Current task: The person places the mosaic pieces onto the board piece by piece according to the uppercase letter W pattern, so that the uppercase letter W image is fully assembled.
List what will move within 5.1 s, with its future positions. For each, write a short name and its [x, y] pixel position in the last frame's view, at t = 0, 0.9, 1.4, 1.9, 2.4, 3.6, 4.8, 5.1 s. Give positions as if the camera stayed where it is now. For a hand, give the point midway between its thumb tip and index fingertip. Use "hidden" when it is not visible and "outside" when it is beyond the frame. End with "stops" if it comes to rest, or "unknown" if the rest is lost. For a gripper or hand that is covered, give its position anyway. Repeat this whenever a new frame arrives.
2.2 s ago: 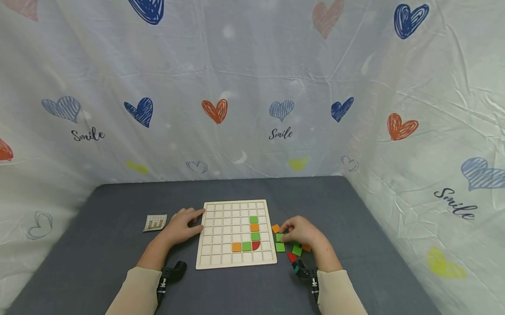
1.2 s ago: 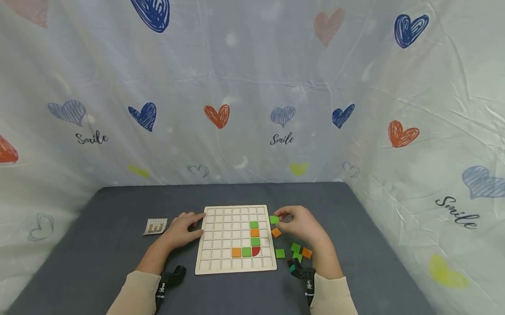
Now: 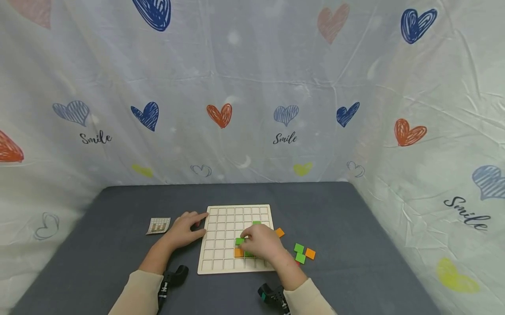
orange square tile: [279, 233] [279, 233] [279, 233] [278, 233] [278, 233] [277, 221] [240, 230] [239, 237]
right hand: [239, 243] [237, 245] [238, 242] [250, 227] [272, 225] [277, 222] [240, 231] [239, 236]

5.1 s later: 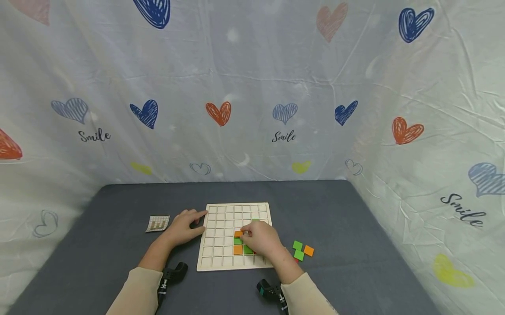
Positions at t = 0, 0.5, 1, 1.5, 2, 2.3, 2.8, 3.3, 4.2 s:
green square tile: [282, 251] [282, 251] [282, 251] [282, 251] [282, 251] [282, 251] [281, 251] [262, 233] [228, 252]
right hand: [238, 234] [238, 235] [238, 235] [250, 222] [263, 228] [274, 244] [279, 254] [261, 236] [228, 257]

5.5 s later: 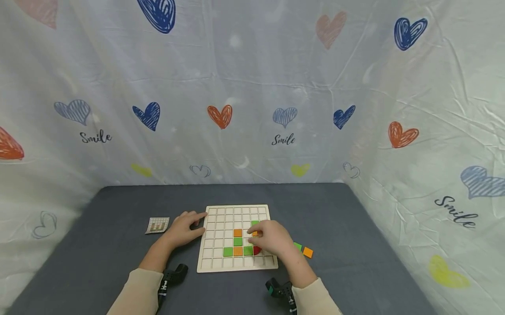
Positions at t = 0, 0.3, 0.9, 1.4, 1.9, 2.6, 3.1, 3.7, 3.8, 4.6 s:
red quarter-circle tile: [293, 264] [293, 264] [293, 264] [293, 262] [288, 259] [259, 235] [232, 238] [216, 252] stops
right hand: [246, 238] [266, 231] [292, 244] [294, 264] [290, 265] [262, 239] [232, 241] [218, 254] stops

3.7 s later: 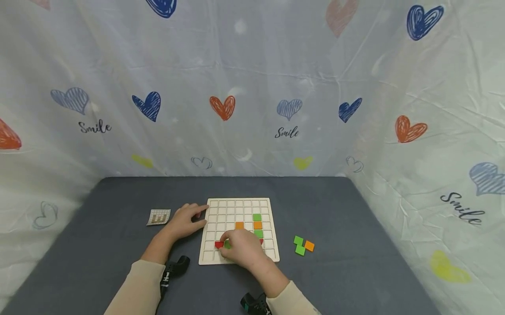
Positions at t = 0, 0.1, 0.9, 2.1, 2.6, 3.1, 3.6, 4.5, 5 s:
green square tile: [298, 241] [298, 241] [298, 241] [298, 241] [297, 237] [294, 227] [263, 213] [226, 224] [220, 236]
right hand: [220, 247] [220, 248] [220, 244] [284, 225] [299, 238] [295, 232] [265, 217] [227, 226] [222, 238]

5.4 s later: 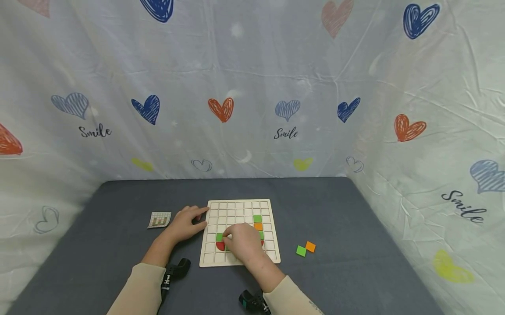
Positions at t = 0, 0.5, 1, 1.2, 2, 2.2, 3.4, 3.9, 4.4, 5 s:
orange square tile: [311, 247] [311, 247] [311, 247] [311, 247] [310, 247] [310, 247] [261, 224] [232, 225] [220, 230] [220, 229]
right hand: [221, 239] [223, 236] [244, 226] [258, 228] [308, 249] [310, 250] [264, 227] [232, 228] [224, 235] [221, 231]

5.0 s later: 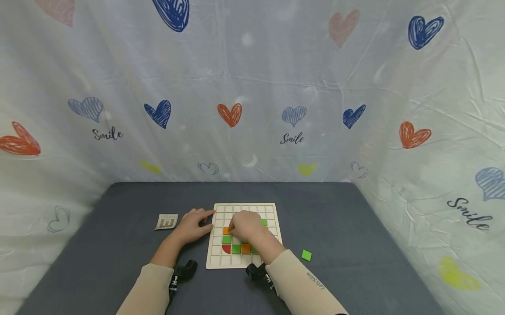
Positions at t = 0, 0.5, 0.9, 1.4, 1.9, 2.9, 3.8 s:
green square tile: [306, 255] [306, 255] [306, 255] [306, 255] [305, 255] [274, 230] [229, 222]
right hand: [227, 233] [253, 236] [279, 251] [304, 263] [308, 260] [274, 233] [229, 225]

